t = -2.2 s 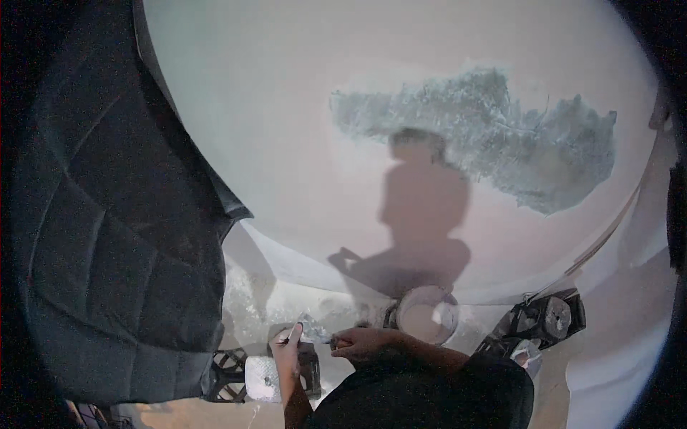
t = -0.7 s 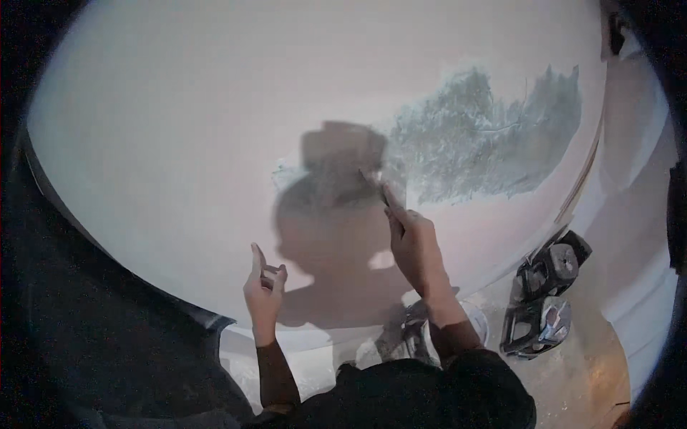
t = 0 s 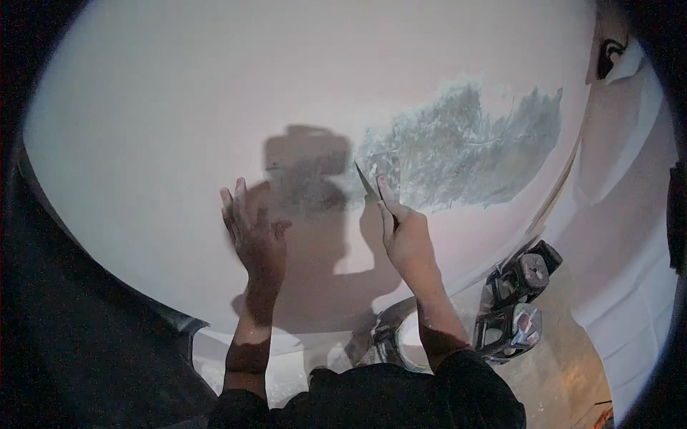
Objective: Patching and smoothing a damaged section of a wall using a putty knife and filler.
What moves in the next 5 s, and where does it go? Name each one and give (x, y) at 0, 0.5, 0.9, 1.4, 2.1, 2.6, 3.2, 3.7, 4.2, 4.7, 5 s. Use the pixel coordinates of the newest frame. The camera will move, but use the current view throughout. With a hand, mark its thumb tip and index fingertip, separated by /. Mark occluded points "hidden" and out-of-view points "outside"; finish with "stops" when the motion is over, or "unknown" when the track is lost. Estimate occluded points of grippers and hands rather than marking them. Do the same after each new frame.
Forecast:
putty knife with orange handle: (384, 191) (386, 182) (389, 187) (393, 173) (405, 176) (412, 174) (423, 170) (427, 163) (433, 159) stops
right hand: (383, 210)/(385, 179) (385, 201)/(385, 178) (388, 204)/(388, 180) (391, 192)/(392, 167) (405, 193)/(404, 168) (409, 188)/(409, 160) (421, 187)/(421, 165) (427, 177)/(425, 153) (434, 174)/(432, 154) (433, 168)/(433, 149) (433, 168)/(433, 148)

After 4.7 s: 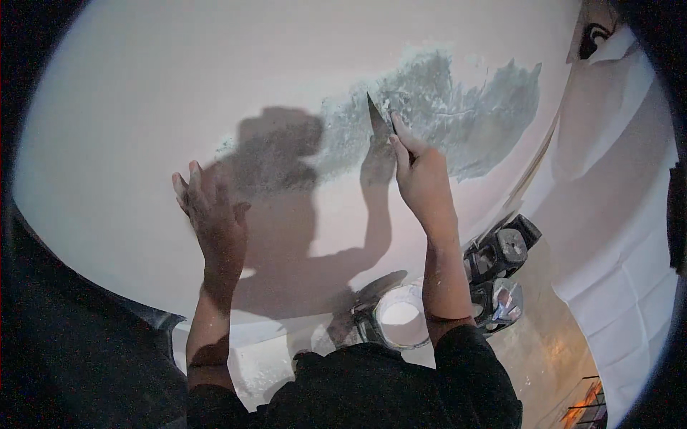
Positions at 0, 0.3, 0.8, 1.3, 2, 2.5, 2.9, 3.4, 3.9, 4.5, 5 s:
putty knife with orange handle: (396, 127) (399, 128) (428, 100) (424, 108) (338, 195) (331, 197) (313, 220) (309, 231) (300, 226) (333, 231) (285, 239)
left hand: (237, 202)/(221, 167) (243, 203)/(221, 165) (239, 206)/(219, 169) (235, 205)/(216, 168) (249, 217)/(218, 188) (246, 234)/(220, 197) (307, 235)/(298, 217) (275, 201)/(276, 200) (310, 241)/(315, 230) (344, 251)/(346, 235) (300, 261)/(290, 242)
right hand: (398, 140)/(398, 120) (398, 140)/(398, 119) (428, 114)/(428, 95) (425, 121)/(424, 104) (335, 205)/(333, 205) (328, 207)/(326, 194) (314, 238)/(311, 207) (335, 276)/(327, 276) (343, 271)/(332, 264) (357, 275)/(351, 262) (338, 273)/(334, 257)

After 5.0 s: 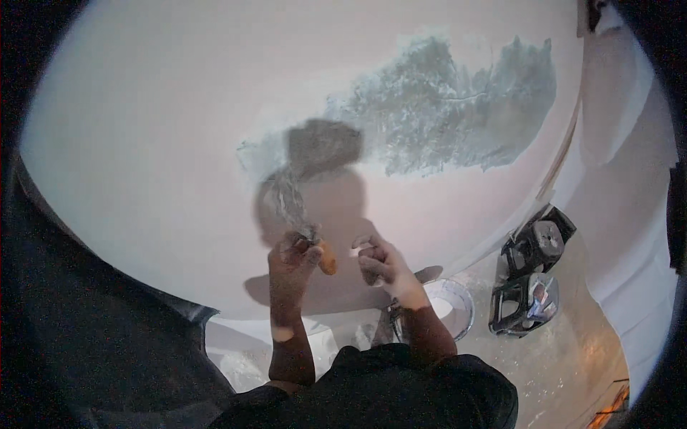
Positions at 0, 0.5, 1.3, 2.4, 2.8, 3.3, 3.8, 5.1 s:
putty knife with orange handle: (304, 227) (309, 236) (340, 219) (358, 224) (352, 193) (384, 226) (378, 237) (362, 180)
left hand: (318, 247)/(310, 230) (310, 255)/(303, 247) (342, 233)/(340, 235) (353, 255)/(336, 227) (265, 243)/(254, 236) (249, 228)/(243, 233) (242, 229)/(239, 245) (242, 224)/(242, 238)
right hand: (357, 260)/(354, 245) (348, 276)/(348, 267) (397, 254)/(398, 256) (342, 240)/(330, 237) (336, 203)/(343, 196) (370, 236)/(379, 221) (367, 245)/(379, 222) (363, 200)/(361, 170)

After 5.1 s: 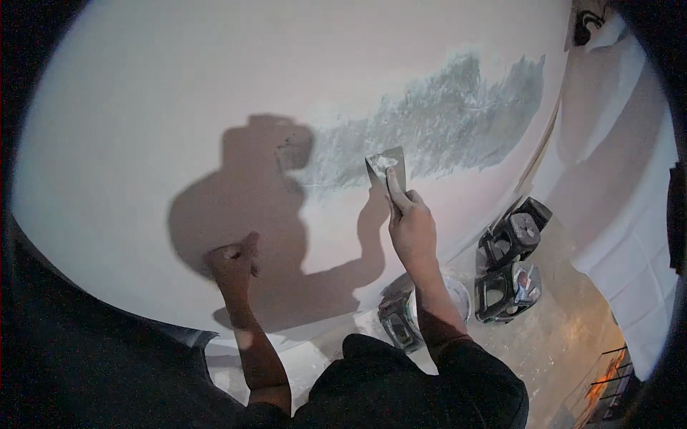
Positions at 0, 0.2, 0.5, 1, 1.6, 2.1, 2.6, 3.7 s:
putty knife with orange handle: (393, 184) (390, 182) (390, 182) (386, 180) (371, 192) (368, 194) (370, 187) (361, 194)
right hand: (394, 205)/(393, 174) (391, 204)/(390, 174) (392, 203)/(389, 172) (389, 204)/(385, 172) (373, 215)/(370, 185) (373, 218)/(370, 191) (372, 215)/(370, 202) (370, 217)/(365, 200)

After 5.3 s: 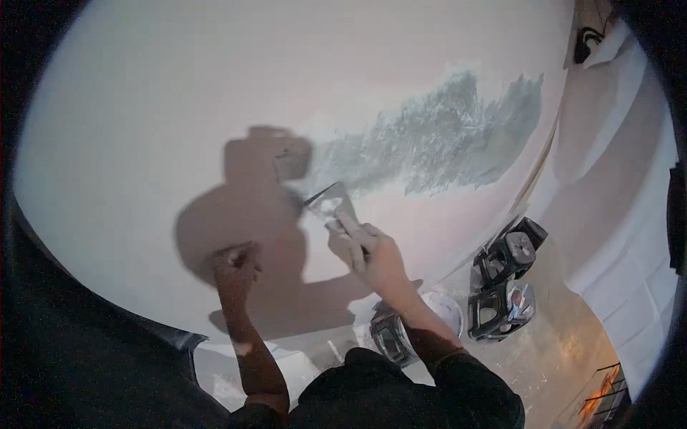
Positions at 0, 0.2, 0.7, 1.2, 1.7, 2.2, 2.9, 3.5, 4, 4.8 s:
putty knife with orange handle: (340, 218) (360, 223) (323, 258) (451, 302) (532, 358) (528, 313) (500, 259) (524, 112) (507, 99) (507, 110)
left hand: (256, 248)/(257, 260) (290, 260)/(293, 266) (298, 244)/(297, 243) (421, 272)/(424, 270) (529, 337)/(523, 332) (532, 317)/(526, 326) (507, 268)/(505, 274) (523, 221)/(515, 225) (487, 284)/(485, 290) (529, 179)/(519, 174)
right hand: (356, 233)/(350, 206) (356, 242)/(370, 204) (344, 292)/(353, 258) (469, 349)/(468, 342) (529, 384)/(527, 380) (531, 352)/(524, 335) (501, 274)/(493, 278) (527, 132)/(528, 114) (507, 127)/(506, 119) (510, 132)/(507, 134)

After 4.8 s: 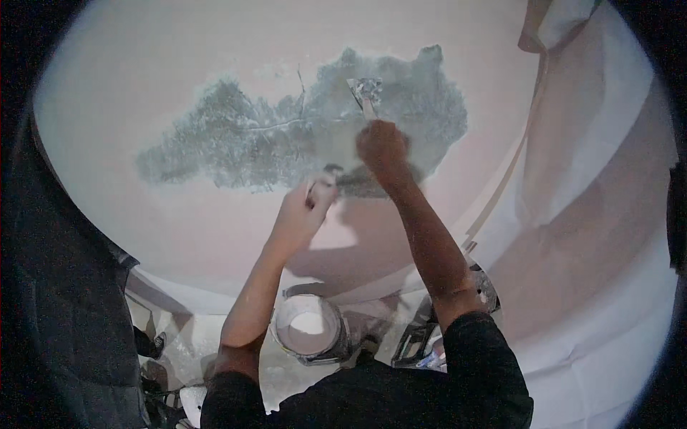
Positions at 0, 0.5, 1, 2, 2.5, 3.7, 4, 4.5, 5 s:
putty knife with orange handle: (369, 107) (374, 103) (375, 109) (384, 91) (362, 99) (363, 98) (363, 89) (362, 91) (387, 97)
left hand: (332, 194)/(328, 185) (376, 151)/(364, 139) (307, 129)/(298, 77) (289, 127)/(294, 76) (291, 128)/(299, 81) (291, 112)/(301, 77) (290, 107)/(299, 76) stops
right hand: (367, 134)/(371, 138) (364, 145)/(373, 139) (378, 135)/(377, 99) (377, 101)/(385, 84) (357, 108)/(365, 83) (356, 107)/(367, 89) (353, 99)/(365, 80) (354, 98)/(364, 105) (379, 102)/(387, 113)

